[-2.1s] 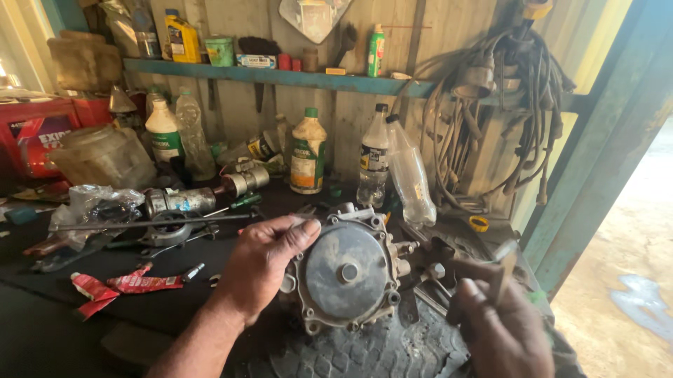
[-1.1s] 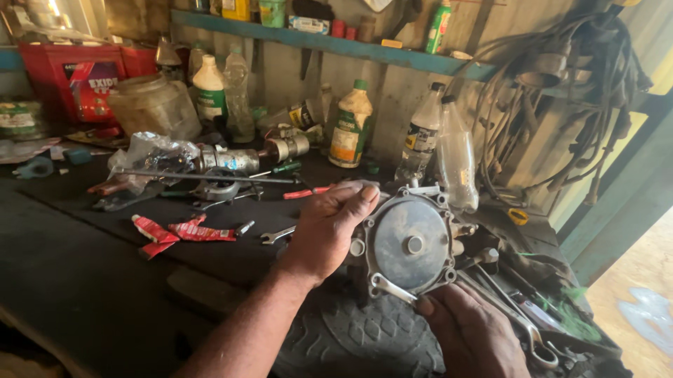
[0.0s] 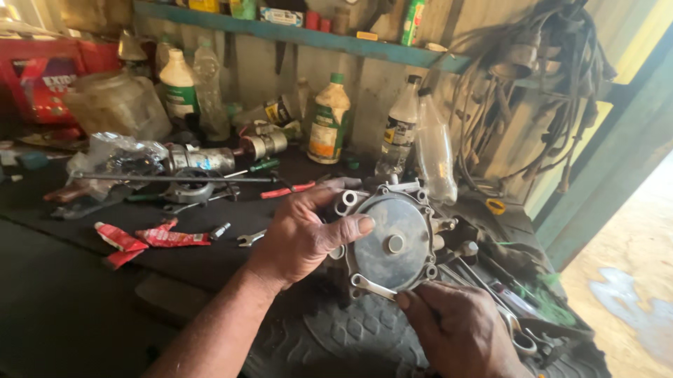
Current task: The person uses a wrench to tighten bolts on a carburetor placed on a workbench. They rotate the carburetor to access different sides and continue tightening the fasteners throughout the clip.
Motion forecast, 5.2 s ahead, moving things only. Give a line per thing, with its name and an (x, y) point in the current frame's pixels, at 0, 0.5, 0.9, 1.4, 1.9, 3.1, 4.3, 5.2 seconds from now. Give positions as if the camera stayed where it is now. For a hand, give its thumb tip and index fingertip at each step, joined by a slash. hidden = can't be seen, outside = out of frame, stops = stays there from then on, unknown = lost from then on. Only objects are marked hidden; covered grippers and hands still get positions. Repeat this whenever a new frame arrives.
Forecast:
metal carburetor with round cover: (387, 242) (386, 236) (389, 238) (382, 245) (391, 244) (394, 243) (385, 233) (326, 231)
silver double-ended ring wrench: (397, 297) (401, 285) (403, 282) (472, 258) (428, 281) (440, 262) (504, 258) (442, 268)
left hand: (368, 225)/(375, 197) (369, 223)/(375, 198) (372, 233)/(377, 203) (361, 223)/(362, 202) (368, 223)/(371, 213) (369, 220)/(373, 213) (354, 205)/(357, 184) (272, 179)/(288, 177)
right hand: (399, 299)/(417, 308) (407, 289)/(418, 298) (404, 279)/(422, 285) (477, 260)/(460, 271) (432, 269)/(415, 277) (440, 260)/(437, 273) (497, 249)/(485, 250) (408, 308)/(397, 259)

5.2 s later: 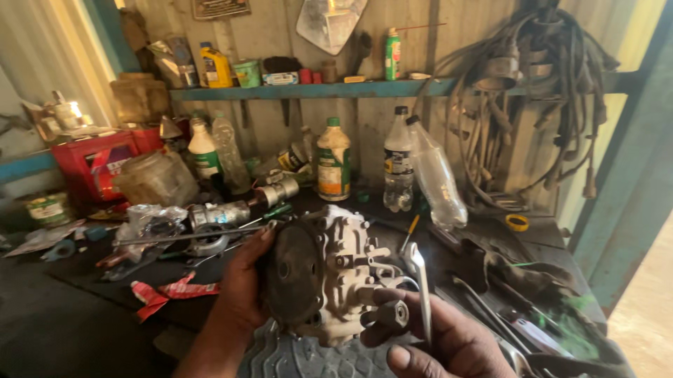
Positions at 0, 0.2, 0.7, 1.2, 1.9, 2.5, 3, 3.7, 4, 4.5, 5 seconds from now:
metal carburetor with round cover: (324, 275) (323, 269) (324, 267) (302, 276) (306, 274) (337, 280) (336, 274) (337, 265) (334, 265) (329, 265) (328, 271)
silver double-ended ring wrench: (425, 305) (427, 301) (410, 314) (332, 343) (398, 321) (412, 201) (411, 198) outside stops
long flat steel blade: hidden hidden (413, 269) (413, 269) (413, 269) (413, 269) (413, 269) (424, 270) (428, 270) (478, 275) (464, 272)
left hand: (267, 233)/(284, 229) (263, 230)/(288, 231) (263, 232)/(289, 231) (264, 228)/(300, 230) (263, 225)/(298, 230) (276, 257)/(302, 253) (317, 289)/(300, 223) (319, 271)/(300, 219) (316, 266)/(300, 219) (312, 260)/(298, 218) (313, 270)/(298, 218)
right hand: (397, 350)/(386, 298) (398, 335)/(394, 294) (398, 346)/(394, 299) outside/(337, 358) (384, 342)/(384, 309) (390, 223)/(384, 214) (397, 212)/(393, 224) (430, 303)/(439, 290) (435, 307)/(440, 274) (501, 304)/(480, 267) (497, 315)/(481, 254)

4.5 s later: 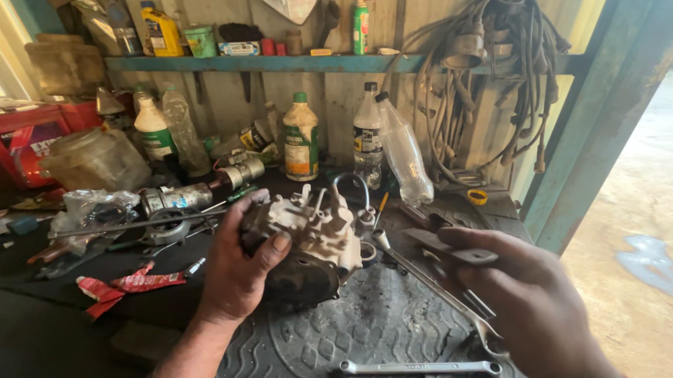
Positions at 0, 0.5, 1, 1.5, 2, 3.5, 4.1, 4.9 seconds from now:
long flat steel blade: (450, 246) (441, 243) (487, 284) (534, 327) (528, 321) (496, 306) (490, 299) (484, 283)
left hand: (286, 239)/(269, 196) (288, 248)/(269, 196) (296, 251)/(272, 196) (291, 249)/(274, 199) (291, 249)/(277, 202) (290, 238)/(277, 200) stops
right hand: (470, 271)/(451, 238) (470, 282)/(456, 225) (398, 292)/(403, 270) (381, 274)/(382, 268) (385, 275)/(377, 261) (373, 256)/(384, 249) (374, 269)/(390, 267) (374, 238)/(396, 244)

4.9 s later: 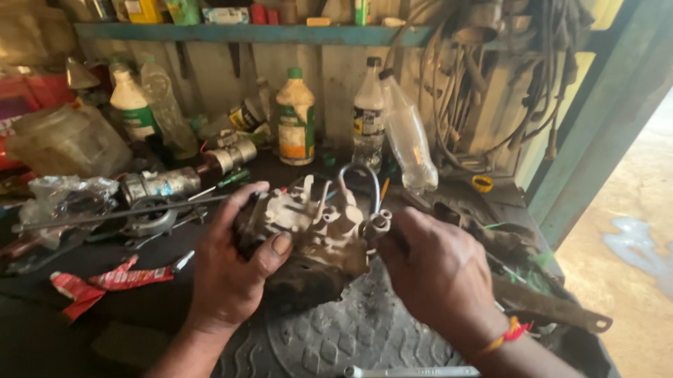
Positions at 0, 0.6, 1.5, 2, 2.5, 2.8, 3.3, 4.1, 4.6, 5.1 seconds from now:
long flat steel blade: (510, 294) (512, 305) (516, 325) (516, 322) (504, 312) (514, 320) (516, 318) (520, 303) stops
left hand: (284, 243)/(266, 191) (274, 233)/(268, 189) (272, 238)/(269, 190) (276, 237)/(270, 189) (273, 238)/(270, 187) (272, 241)/(269, 190) (270, 246)/(270, 192) (269, 241)/(268, 188) (266, 248)/(268, 193) (263, 244)/(267, 192)
right hand: (381, 237)/(405, 243) (371, 290)/(383, 282) (402, 302)/(386, 287) (386, 289)/(390, 272) (375, 313)/(370, 281) (377, 305)/(374, 279) (371, 307)/(368, 282) (381, 275)/(385, 264) (380, 272)/(385, 259) (381, 267)/(382, 255)

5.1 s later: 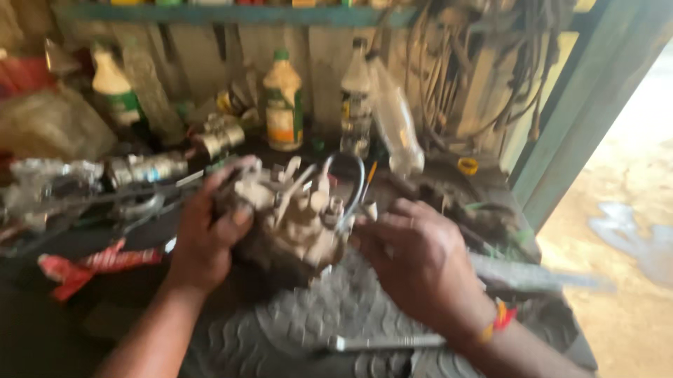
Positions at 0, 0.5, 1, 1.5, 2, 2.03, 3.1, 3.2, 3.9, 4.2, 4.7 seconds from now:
metal carburetor with round cover: (286, 223) (290, 227) (291, 226) (288, 223) (289, 223) (288, 223) (293, 226) (291, 225) (301, 223) (287, 220) (283, 197)
long flat steel blade: (492, 271) (509, 276) (490, 280) (492, 286) (478, 280) (479, 282) (487, 271) (493, 271) (533, 315) (540, 317) (524, 300)
left hand: (245, 220)/(251, 171) (249, 218)/(245, 167) (253, 207)/(247, 163) (253, 208)/(246, 163) (254, 206)/(247, 162) (254, 206)/(248, 162) (249, 210)/(248, 161) (251, 206)/(248, 161) (251, 189)/(262, 150) (228, 140)/(266, 156) (232, 127)/(248, 140)
right hand: (362, 241)/(362, 229) (378, 235)/(383, 220) (356, 255)/(356, 236) (360, 260)/(359, 241) (351, 244)/(351, 226) (352, 246)/(351, 228) (377, 249)/(371, 209) (378, 245)/(377, 212) (376, 253)/(368, 226) (370, 258)/(368, 239) (380, 283)/(379, 263)

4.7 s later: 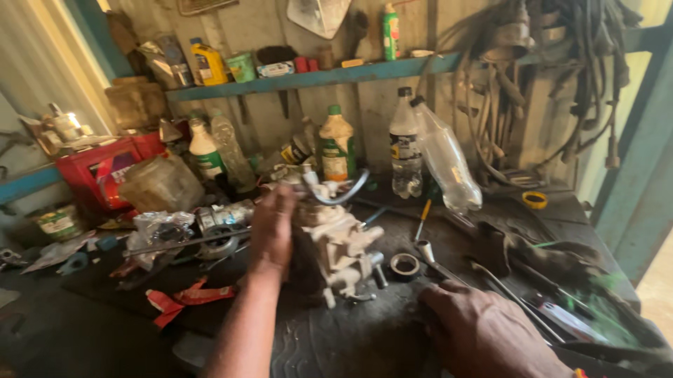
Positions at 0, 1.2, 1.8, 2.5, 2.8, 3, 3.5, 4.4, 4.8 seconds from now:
metal carburetor with round cover: (331, 244) (332, 250) (337, 259) (342, 259) (341, 262) (339, 257) (341, 261) (344, 269) (344, 242)
silver double-ended ring wrench: hidden hidden (447, 328) (425, 194) (399, 192) (404, 190) (391, 194) (345, 197) (303, 325)
long flat steel blade: (573, 349) (545, 323) stops
left hand: (287, 187)/(301, 195) (313, 200)/(317, 201) (335, 207)/(322, 198) (336, 208)/(322, 199) (335, 206)/(321, 199) (333, 206)/(320, 200) (332, 210)/(324, 200) (325, 213)/(326, 200) (322, 206)/(318, 199)
right hand: (427, 327)/(426, 306) (423, 377)/(432, 376) (447, 286)/(436, 277) (403, 205)/(409, 238) (381, 216)/(395, 230) (383, 214)/(402, 232) (491, 75)/(377, 148) (306, 168)/(319, 229) (273, 330)/(296, 314)

